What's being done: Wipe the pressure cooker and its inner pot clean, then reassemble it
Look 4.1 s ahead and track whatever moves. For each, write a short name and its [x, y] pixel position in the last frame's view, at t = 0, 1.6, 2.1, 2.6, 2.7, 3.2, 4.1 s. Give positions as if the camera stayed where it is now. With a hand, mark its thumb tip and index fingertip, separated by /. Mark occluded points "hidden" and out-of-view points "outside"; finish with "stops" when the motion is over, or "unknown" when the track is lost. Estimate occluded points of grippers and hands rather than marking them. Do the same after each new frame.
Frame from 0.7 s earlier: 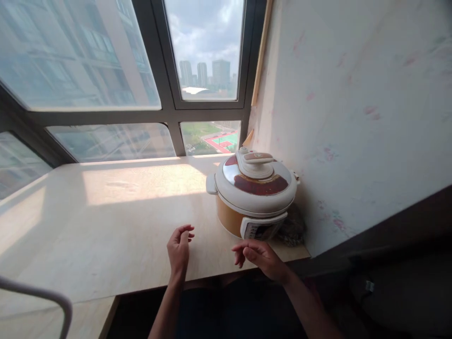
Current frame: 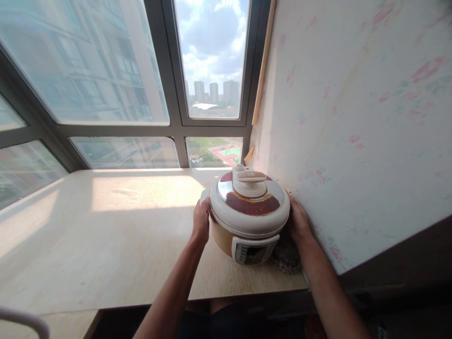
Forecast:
white and gold pressure cooker body: [247, 231] [43, 270] [31, 262] [34, 258] stops
white and maroon cooker lid: [249, 196] [14, 228] [1, 224] [7, 220] stops
right hand: [288, 195]/[279, 193] [97, 210]/[108, 208] [82, 212]/[104, 208] [149, 225]/[153, 222] [167, 221]/[170, 220] [230, 226]/[230, 225] [231, 231]/[230, 231]

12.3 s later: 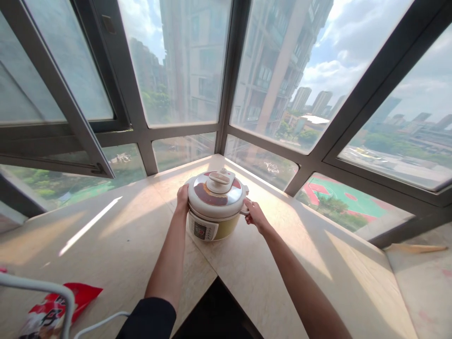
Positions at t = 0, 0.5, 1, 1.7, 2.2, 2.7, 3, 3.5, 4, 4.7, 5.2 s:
white and gold pressure cooker body: [215, 216] [221, 222] [282, 265] [352, 320] [343, 319] [342, 323] [340, 322] [332, 317] [326, 312] stops
white and maroon cooker lid: [216, 190] [222, 195] [286, 232] [348, 278] [343, 278] [342, 278] [342, 278] [340, 275] [338, 271] [331, 269] [332, 273]
left hand: [189, 184]/[190, 187] [196, 188]/[195, 191] [245, 212]/[242, 218] [290, 242]/[285, 245] [287, 241]/[283, 242] [285, 240]/[275, 228] [286, 241]/[277, 228] [285, 238]/[278, 225] [291, 230]/[284, 217] [290, 229]/[284, 218] [290, 230]/[286, 221]
right hand: [242, 197]/[245, 206] [252, 208]/[252, 211] [327, 257]/[323, 262] outside outside/[400, 338] outside/[400, 332] outside outside [357, 268]/[348, 244] [338, 254]/[340, 238] [342, 249]/[346, 242]

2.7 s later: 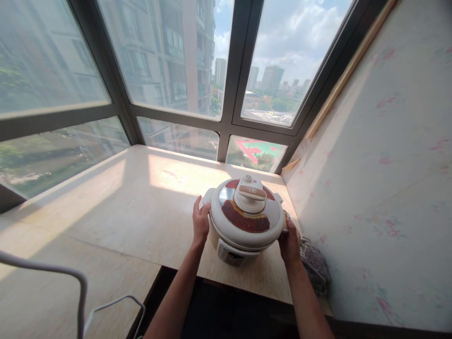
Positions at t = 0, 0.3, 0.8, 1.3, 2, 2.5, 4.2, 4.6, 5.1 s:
white and gold pressure cooker body: [244, 237] [242, 237] [241, 237] [239, 236] [240, 234] [240, 236] [243, 220] [244, 216] [244, 216]
white and maroon cooker lid: [247, 207] [248, 207] [247, 206] [245, 205] [243, 205] [243, 207] hidden [264, 184] [267, 191]
left hand: [207, 203]/[202, 196] [208, 203]/[204, 195] [208, 201]/[204, 193] [212, 191]/[208, 184] [211, 192]/[208, 185] [211, 192]/[209, 186] stops
right hand: [286, 218]/[279, 219] [285, 218]/[282, 222] [296, 212]/[297, 210] [244, 196]/[241, 182] [238, 192]/[238, 181] [239, 188]/[243, 182] unknown

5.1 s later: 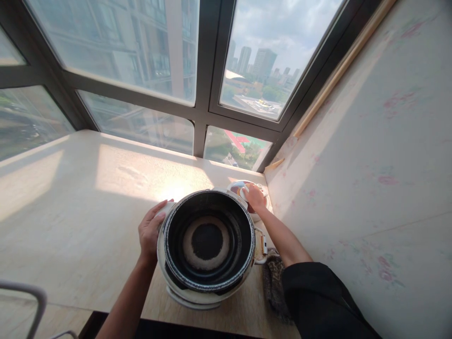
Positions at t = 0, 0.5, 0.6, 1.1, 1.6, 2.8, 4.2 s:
white and gold pressure cooker body: [206, 251] [207, 252] [207, 253] [201, 260] [154, 266] [133, 264] [135, 263]
white and maroon cooker lid: [246, 195] [247, 195] [246, 196] [248, 209] stops
black inner pot: [209, 239] [209, 239] [209, 239] [205, 244] [161, 245] [140, 242] [140, 241]
left hand: [165, 212]/[167, 204] [165, 212]/[168, 203] [164, 212]/[168, 203] [154, 224]/[156, 212] [106, 224]/[108, 209] [74, 223]/[88, 210] [76, 222]/[87, 210]
right hand: [244, 188]/[248, 187] [246, 193]/[248, 187] [247, 195]/[250, 186] [269, 227]/[255, 222] [219, 236]/[215, 227] [194, 242]/[207, 229] [197, 241]/[210, 231]

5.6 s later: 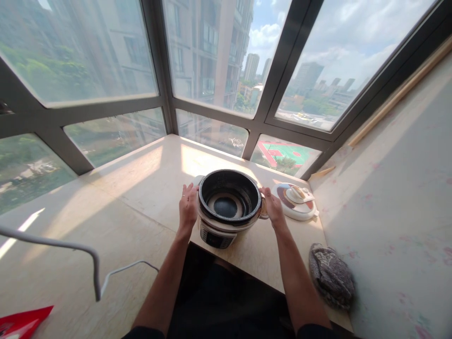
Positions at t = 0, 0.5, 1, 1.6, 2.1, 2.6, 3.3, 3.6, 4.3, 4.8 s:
white and gold pressure cooker body: [226, 210] [228, 207] [228, 207] [228, 207] [228, 207] [228, 207] [228, 207] [228, 207] [227, 203] [211, 191]
black inner pot: [229, 198] [230, 196] [254, 175] [338, 229] [295, 242] [289, 242] [288, 242] [292, 239] stops
left hand: [195, 188]/[201, 187] [198, 187]/[202, 181] [231, 183]/[212, 157] [317, 248]/[290, 207] [284, 253]/[265, 225] [278, 250]/[262, 226] [261, 245]/[253, 231] [239, 250]/[235, 250] [222, 226]/[196, 212] [200, 207]/[181, 195]
right hand: [266, 187]/[256, 190] [274, 183]/[257, 187] [308, 181]/[297, 161] [393, 248]/[393, 229] [330, 257]/[331, 240] [319, 253]/[323, 239] [320, 247]/[326, 241] [314, 226]/[318, 217] [256, 209]/[268, 196] [232, 200]/[243, 188]

